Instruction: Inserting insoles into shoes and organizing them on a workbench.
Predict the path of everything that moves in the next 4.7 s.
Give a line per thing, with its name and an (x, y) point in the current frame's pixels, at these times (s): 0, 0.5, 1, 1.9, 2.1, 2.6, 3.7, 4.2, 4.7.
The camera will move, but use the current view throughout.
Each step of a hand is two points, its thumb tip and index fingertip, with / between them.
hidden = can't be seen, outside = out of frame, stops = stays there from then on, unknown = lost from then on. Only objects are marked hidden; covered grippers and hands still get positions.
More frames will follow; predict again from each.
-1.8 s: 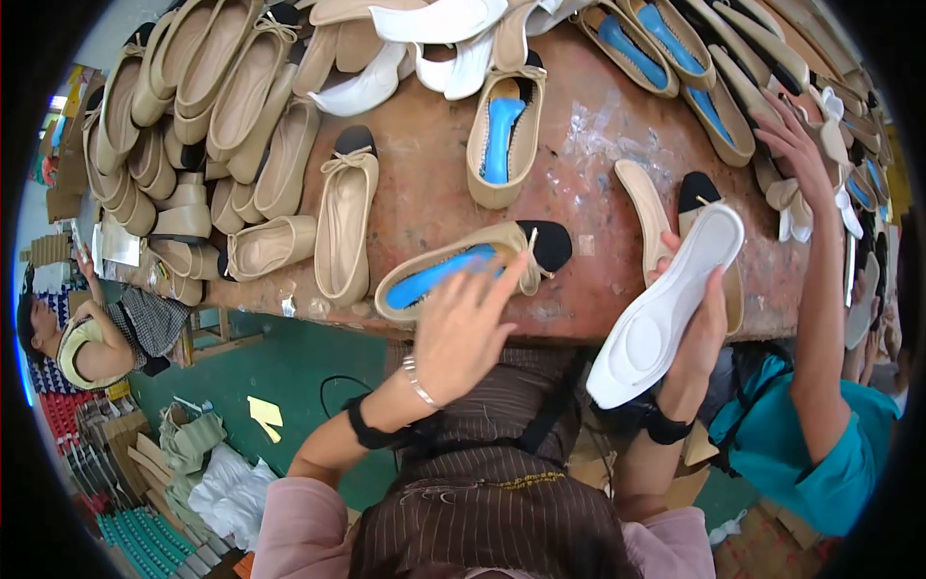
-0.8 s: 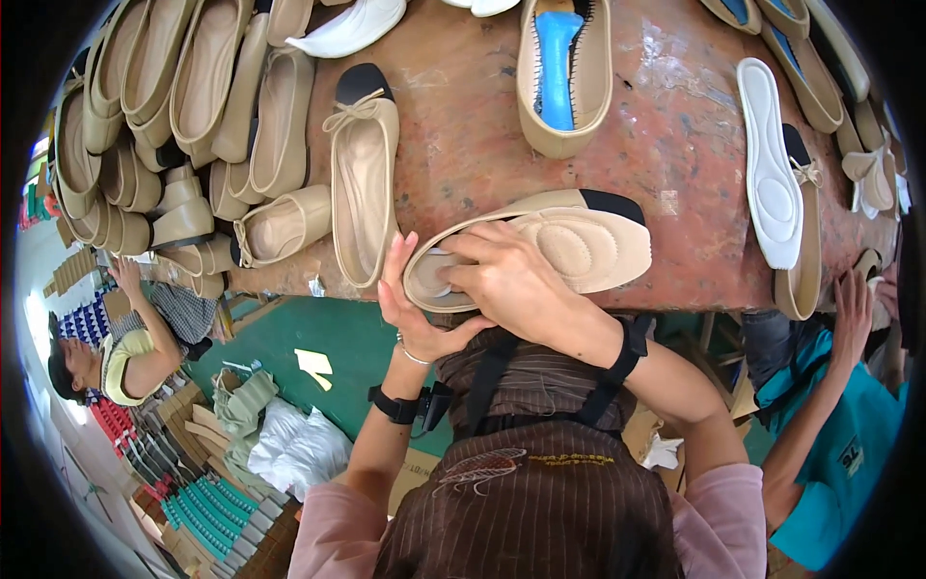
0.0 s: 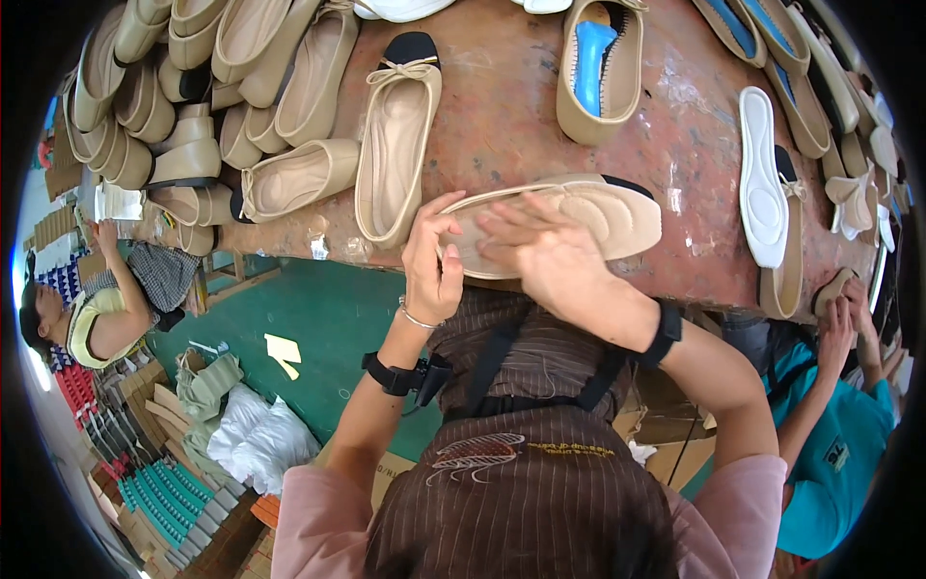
beige ballet flat with black toe and bow: (538, 227) (619, 225) (614, 214) (622, 212) (619, 215) (592, 232) (394, 105) (402, 112) (402, 112)
beige ballet flat with black toe and bow: (599, 65) (599, 65) (599, 65) (599, 65) (599, 65) (599, 65) (599, 65) (599, 52) (557, 235)
beige insole with white underside: (550, 226) (626, 215) (604, 231) (611, 225) (606, 235) (581, 239) (393, 119) (386, 138) (386, 138)
beige insole with white underside: (761, 174) (761, 174) (761, 174) (761, 174) (761, 174) (761, 174) (778, 237) (748, 276) (641, 253)
left hand: (457, 241)/(458, 226) (591, 331)/(608, 269) (586, 324)/(584, 284) (581, 324)/(586, 284) (586, 320)/(594, 277) (523, 349)/(523, 315) (423, 214)/(393, 210) (615, 121)/(592, 94) (495, 279)/(496, 238)
right hand: (505, 264)/(487, 247) (678, 160)/(692, 136) (624, 204)/(614, 156) (613, 225)/(627, 186) (614, 199)/(623, 166) (677, 191)/(667, 169) (779, 230)/(790, 175) (797, 234)/(754, 182) (603, 266)/(587, 239)

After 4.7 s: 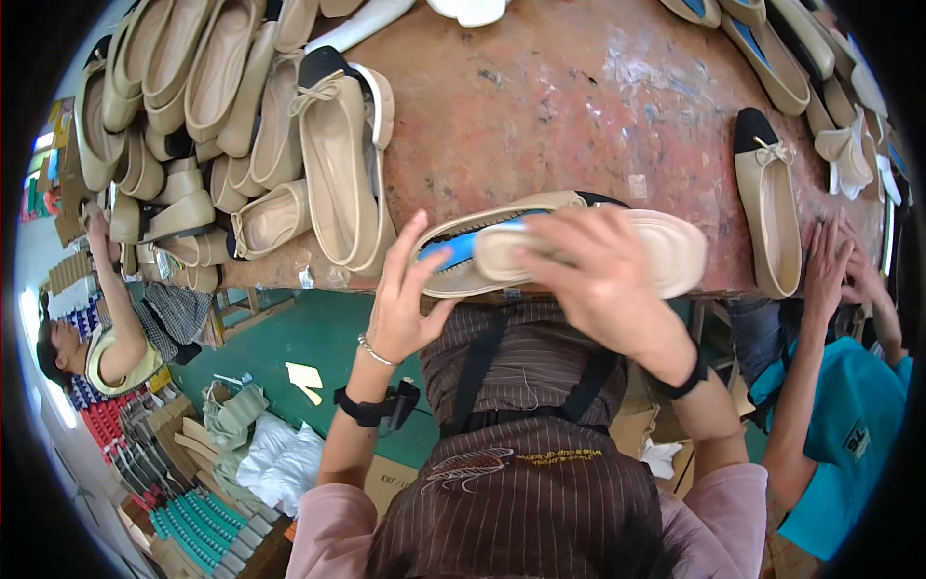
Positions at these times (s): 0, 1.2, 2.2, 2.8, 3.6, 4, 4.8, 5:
beige ballet flat with black toe and bow: (514, 243) (520, 248) (563, 224) (559, 227) (556, 225) (555, 225) (560, 216) (562, 219)
beige insole with white underside: (590, 252) (533, 247) (569, 212) stops
left hand: (464, 293)/(453, 254) (450, 266)/(441, 243) (524, 321)/(536, 273) (523, 327)/(535, 275) (526, 322)/(538, 265) stops
right hand: (560, 269)/(535, 244) (487, 286)/(474, 263) (552, 229)/(541, 211) (583, 223)/(573, 204) (568, 225)/(556, 212) (558, 226)/(546, 214) (366, 310)/(342, 222) (384, 301)/(356, 220)

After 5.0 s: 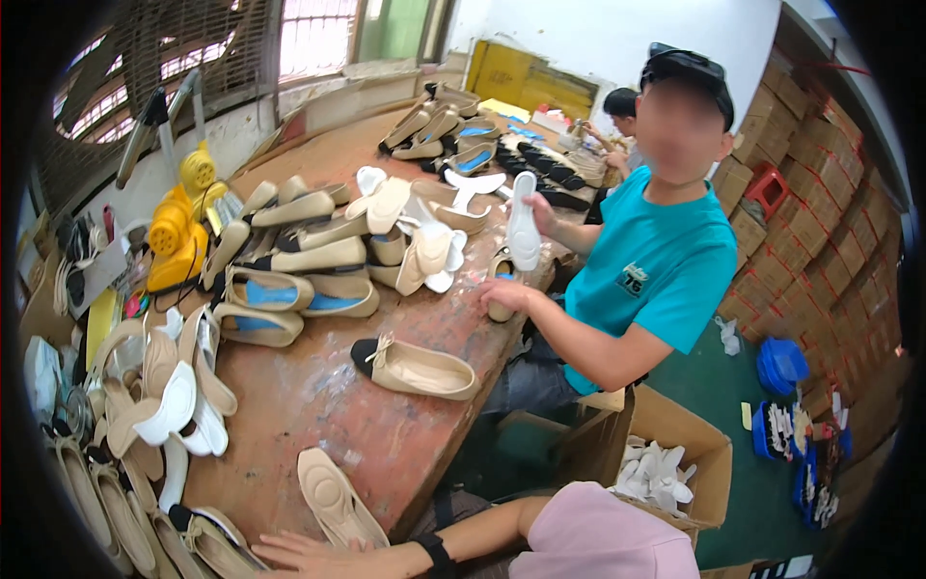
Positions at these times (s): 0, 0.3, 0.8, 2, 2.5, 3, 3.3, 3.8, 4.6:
beige ballet flat with black toe and bow: (342, 505) (340, 514) (349, 495) (356, 489) (357, 489) (349, 494) (328, 530) (196, 560) (197, 556)
beige insole with white underside: (337, 501) (334, 505) (341, 492) (357, 502) (361, 506) (355, 511) (325, 537) (203, 568) (198, 564)
beige insole with white underside: hidden hidden hidden hidden (364, 442) (364, 442) (364, 442) (360, 454) (339, 530)
left hand: (396, 559)/(359, 535) (401, 571)/(370, 552) (416, 539)/(382, 525) (428, 544)/(401, 539) (425, 543)/(392, 529) (416, 543)/(383, 525) outside outside (314, 518)/(314, 514)
right hand: outside/(258, 575) (323, 565)/(280, 535) (321, 467)/(306, 421) (353, 513)/(329, 487) (357, 500)/(331, 476) (333, 492)/(325, 477) (373, 477)/(361, 474) (379, 460)/(388, 457) (362, 534)/(371, 532)

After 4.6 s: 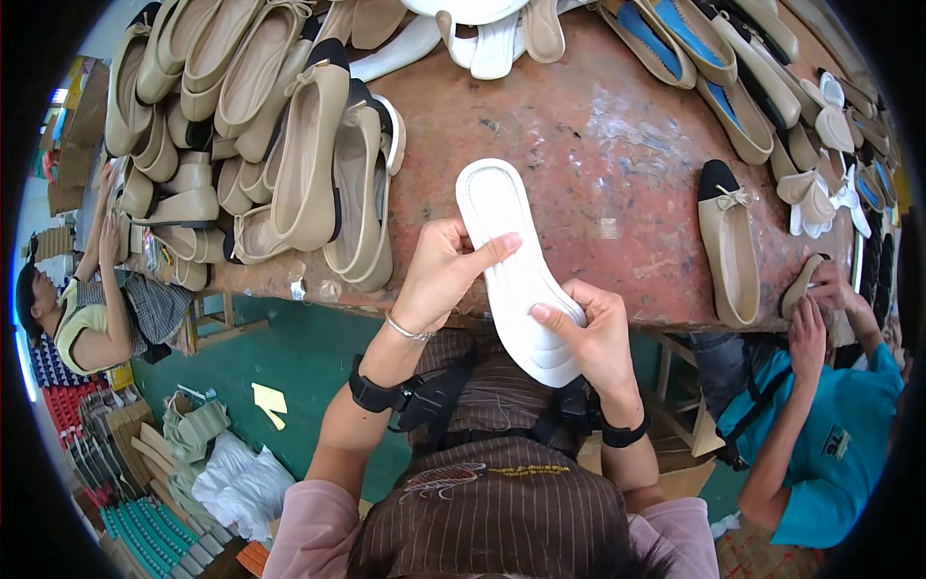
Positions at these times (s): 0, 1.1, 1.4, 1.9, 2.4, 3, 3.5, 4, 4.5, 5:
beige insole with white underside: (518, 275) (499, 319) (500, 313) (521, 316) (511, 316) (508, 314) (503, 300) (535, 302) (519, 296) (534, 274)
left hand: (515, 239)/(515, 232) (483, 245)/(474, 251) (465, 230)/(459, 248) (496, 227)/(500, 248) (495, 222)/(502, 247) (508, 253)/(504, 256) (492, 239)/(492, 224) (527, 330)/(554, 299) (490, 268)/(478, 224) (532, 305)/(545, 252)
right hand: (535, 306)/(538, 312) (481, 314)/(474, 316) (485, 304)/(452, 299) (520, 291)/(486, 313) (514, 288)/(478, 300) (511, 291)/(481, 304) (499, 306)/(490, 302) (545, 311)/(526, 278) (531, 300)/(517, 267) (546, 304)/(536, 236)

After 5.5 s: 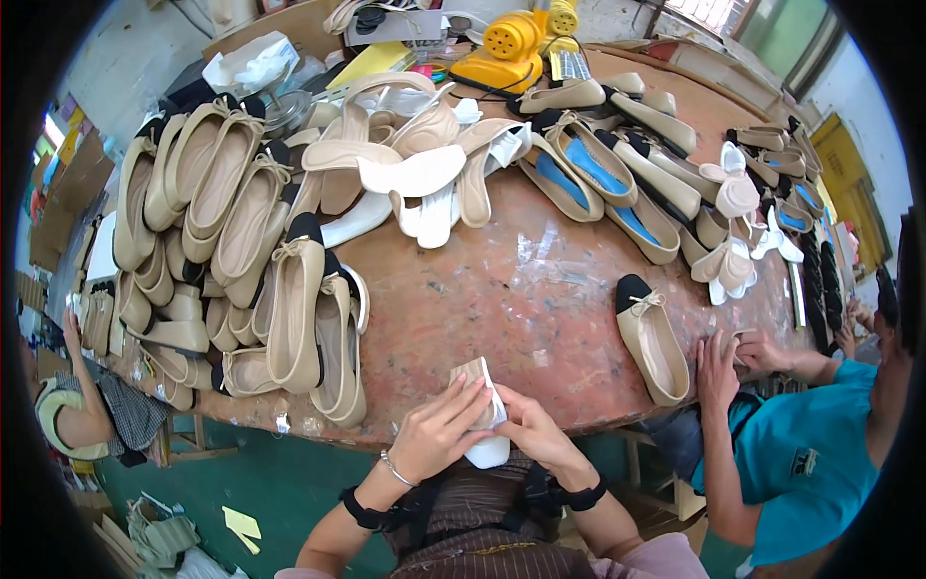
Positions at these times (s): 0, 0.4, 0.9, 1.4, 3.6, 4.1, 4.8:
beige ballet flat with black toe and bow: (556, 179) (556, 179) (549, 180) (496, 269) (466, 349) (462, 334) (457, 343)
beige insole with white underside: (482, 411) (526, 414) (594, 415) (596, 382) hidden hidden hidden
beige insole with white underside: (473, 177) (473, 177) (473, 177) (473, 177) (473, 177) (496, 186) (517, 323)
bunch of white and beige insoles: (427, 214) (427, 214) (427, 214) (427, 214) (427, 214) (463, 181) (406, 253)
left hand: (485, 428)/(488, 388) (496, 344)/(501, 345) (595, 214)/(574, 200) (490, 327)/(484, 318) (434, 431)/(418, 392) (442, 388)/(433, 369) (407, 261)/(420, 252)
right hand: (496, 432)/(472, 387) (536, 441)/(529, 381) (619, 397)/(605, 362) (595, 361)/(596, 356) (517, 222)/(513, 211) (512, 194)/(496, 174) (540, 361)/(526, 288)

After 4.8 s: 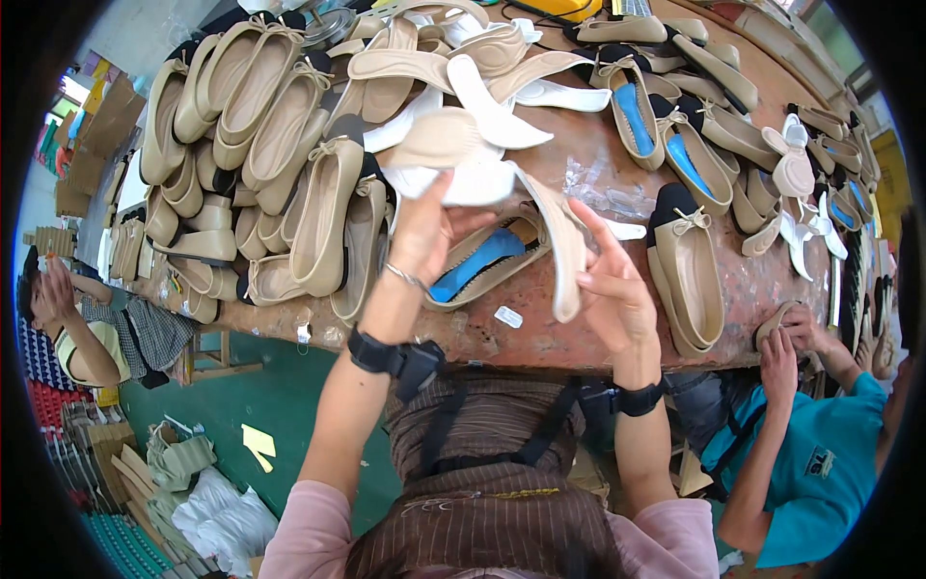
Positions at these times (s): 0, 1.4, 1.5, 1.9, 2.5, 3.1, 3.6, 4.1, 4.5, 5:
beige ballet flat with black toe and bow: (489, 261) (489, 261) (498, 254) (480, 317) (477, 318) (477, 318) (477, 320) (503, 296) (511, 275) (513, 282)
beige insole with white underside: (560, 239) (639, 374) (622, 370) (613, 306) (490, 335) (492, 333) (493, 325) (510, 295) (507, 291) hidden
bunch of white and beige insoles: (449, 159) (422, 133) stops
left hand: (449, 164)/(463, 158) (478, 302)/(463, 267) (470, 305)/(463, 286) (423, 350)/(426, 330) (451, 374)/(375, 309) (446, 371)/(419, 300) (424, 332)/(416, 316) (510, 379)/(503, 341) (519, 369)/(507, 334) (530, 377)/(516, 374)
right hand: (580, 283)/(573, 204) (655, 327)/(632, 321) (647, 313)/(621, 295) (626, 305)/(620, 264) (439, 354)/(426, 332) (438, 355)/(421, 333) (466, 345)/(453, 333) (526, 290)/(524, 271) (515, 276)/(507, 246) (515, 301)/(513, 269)

